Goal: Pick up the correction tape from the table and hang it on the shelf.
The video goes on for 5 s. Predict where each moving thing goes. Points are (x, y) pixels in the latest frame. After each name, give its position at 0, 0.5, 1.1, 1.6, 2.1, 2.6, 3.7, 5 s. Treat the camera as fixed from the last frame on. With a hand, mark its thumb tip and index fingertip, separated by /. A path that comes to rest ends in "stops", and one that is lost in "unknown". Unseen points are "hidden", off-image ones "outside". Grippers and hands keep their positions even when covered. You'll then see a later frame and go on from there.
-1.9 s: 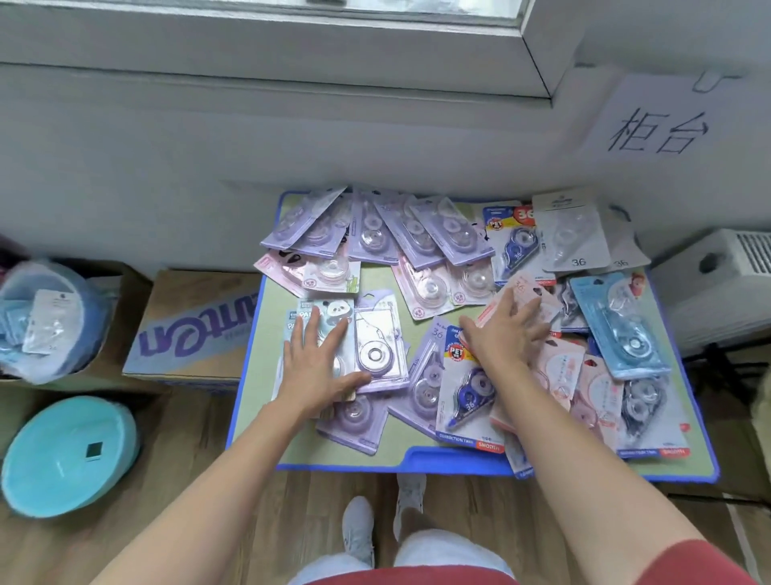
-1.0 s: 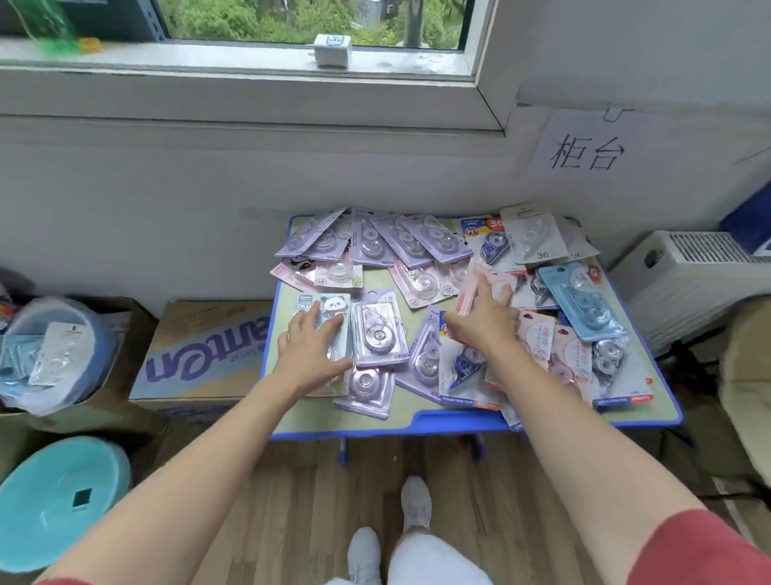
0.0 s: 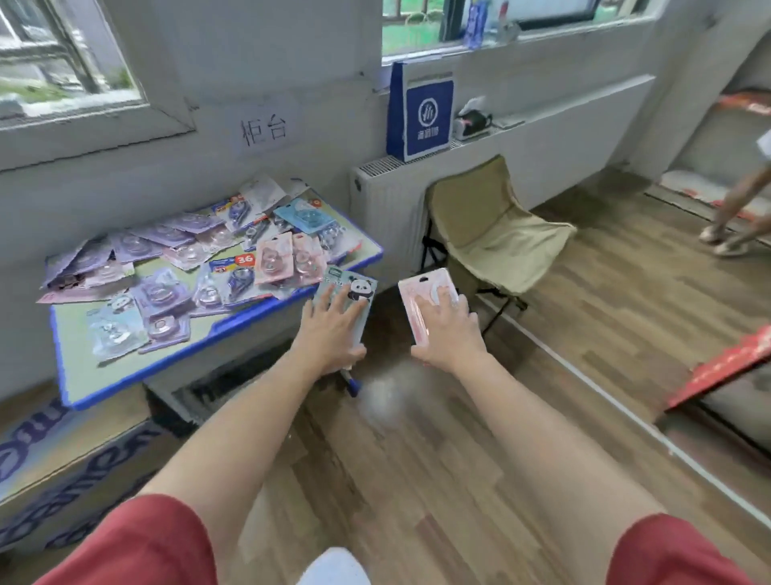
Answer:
green panda correction tape pack: (341, 308) (542, 417) outside outside outside outside outside outside
pink correction tape pack: (431, 309) (675, 500) outside outside outside outside outside outside
left hand: (364, 343)/(364, 294) (553, 470)/(574, 411) outside outside outside outside outside outside
right hand: (413, 349)/(418, 292) (623, 524)/(665, 469) outside outside outside outside outside outside

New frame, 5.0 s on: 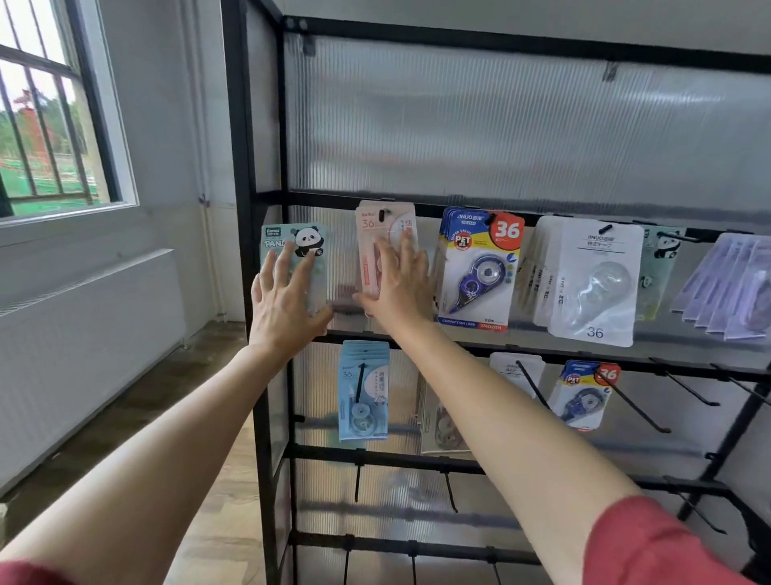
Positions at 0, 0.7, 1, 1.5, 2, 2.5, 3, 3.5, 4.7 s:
green panda correction tape pack: (294, 277) (310, 312) (357, 357) (593, 389) outside outside outside (752, 276) (749, 298)
left hand: (331, 302)/(309, 246) (346, 337)/(327, 280) (391, 381)/(372, 318) (569, 410)/(553, 339) outside/(751, 333) (744, 317)/(733, 258) (717, 319)/(706, 267) (691, 305)/(681, 253) (679, 480)/(650, 414)
right hand: (355, 288)/(382, 234) (392, 324)/(397, 266) (448, 383)/(451, 322) (657, 427)/(660, 362) outside outside outside outside outside

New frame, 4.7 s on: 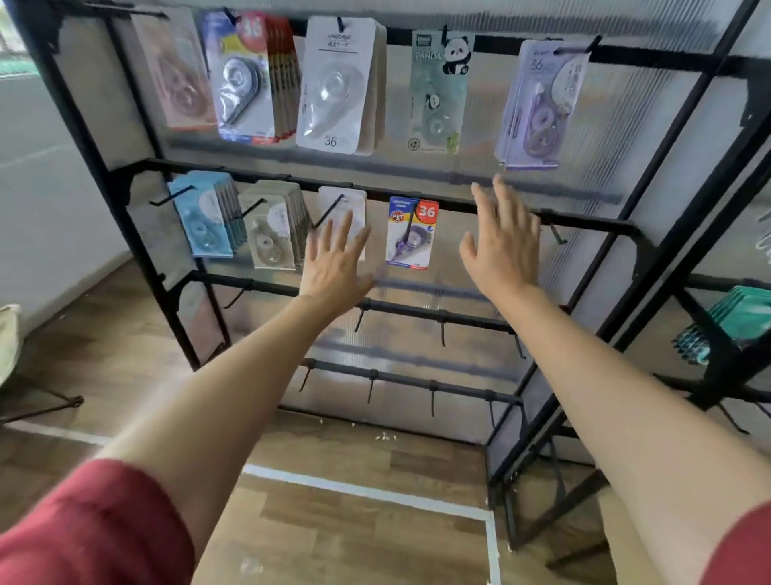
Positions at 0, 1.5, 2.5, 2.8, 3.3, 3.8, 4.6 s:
right hand: (472, 236)/(479, 188) outside unknown

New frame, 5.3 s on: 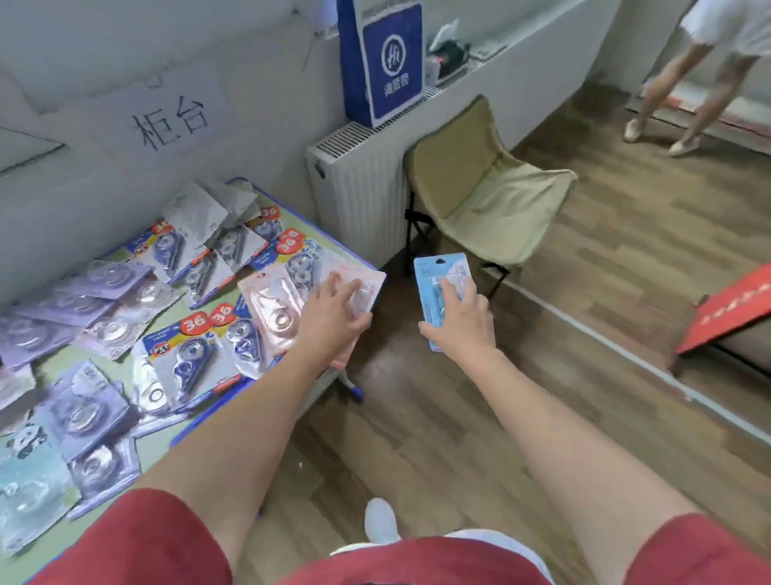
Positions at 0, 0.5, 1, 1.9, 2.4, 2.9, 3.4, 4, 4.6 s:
pink correction tape pack: (346, 311) (568, 401) outside outside outside outside outside outside outside
light blue correction tape pack: (445, 299) (719, 464) outside outside outside outside outside outside outside
left hand: (370, 311)/(357, 279) (591, 413)/(590, 375) outside outside outside outside outside outside outside
right hand: (420, 321)/(443, 278) (687, 482)/(740, 441) outside outside outside outside outside outside outside

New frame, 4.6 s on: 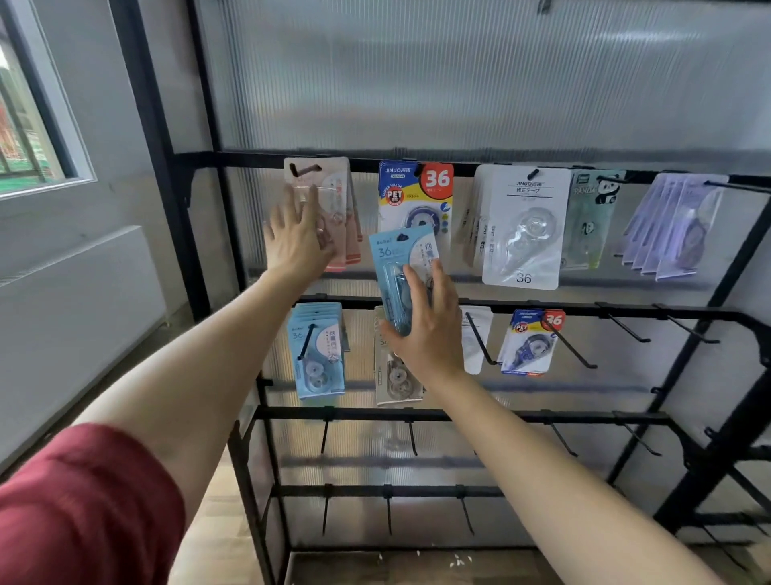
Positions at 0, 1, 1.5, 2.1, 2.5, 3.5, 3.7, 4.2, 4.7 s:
pink correction tape pack: (317, 215) (271, 235) (271, 235) (271, 235) (271, 235) hidden hidden hidden hidden
light blue correction tape pack: (408, 285) (324, 398) (325, 377) (326, 359) (324, 367) (324, 367) (324, 367) hidden hidden
left hand: (334, 239)/(309, 181) (234, 358)/(225, 311) (241, 360)/(239, 310) (275, 372)/(274, 329) (268, 390)/(269, 348) outside outside unknown
right hand: (380, 316)/(408, 268) (281, 443)/(305, 388) (283, 413)/(308, 361) (292, 395)/(313, 345) (296, 409)/(318, 355) outside outside unknown

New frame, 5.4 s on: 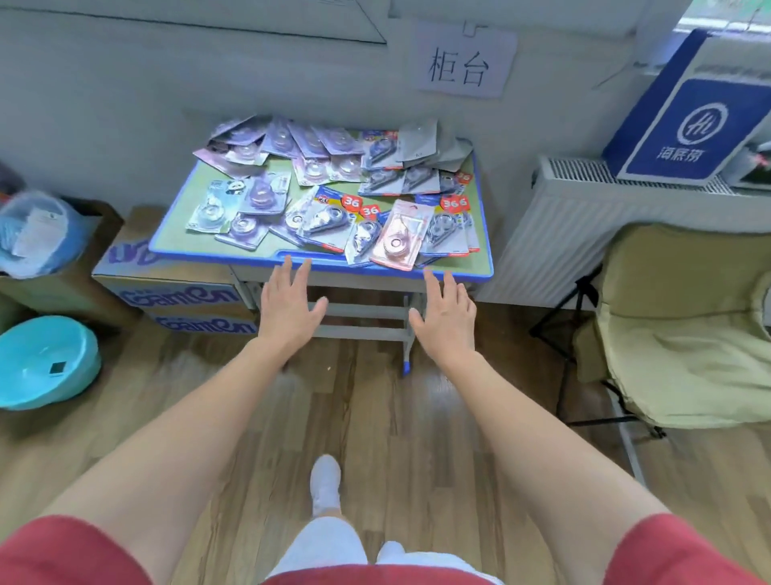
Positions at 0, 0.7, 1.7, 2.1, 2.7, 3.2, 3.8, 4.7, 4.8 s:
blue and red 36 correction tape pack: (328, 220) (328, 218) (322, 228) (322, 226) (319, 223) (370, 279) (469, 422) outside outside
pink correction tape pack: (401, 236) (402, 231) (398, 238) (398, 236) (390, 230) (449, 321) (522, 569) outside outside
left hand: (321, 290)/(300, 252) (346, 224)/(345, 196) (341, 244)/(337, 212) (343, 242)/(335, 212) (339, 240)/(334, 207) (382, 310)/(387, 271) (450, 470)/(485, 436) outside outside
right hand: (414, 303)/(431, 264) (378, 231)/(408, 212) (364, 257)/(400, 220) (372, 239)/(400, 223) (368, 237)/(394, 218) (420, 325)/(455, 315) (484, 543)/(535, 569) outside unknown

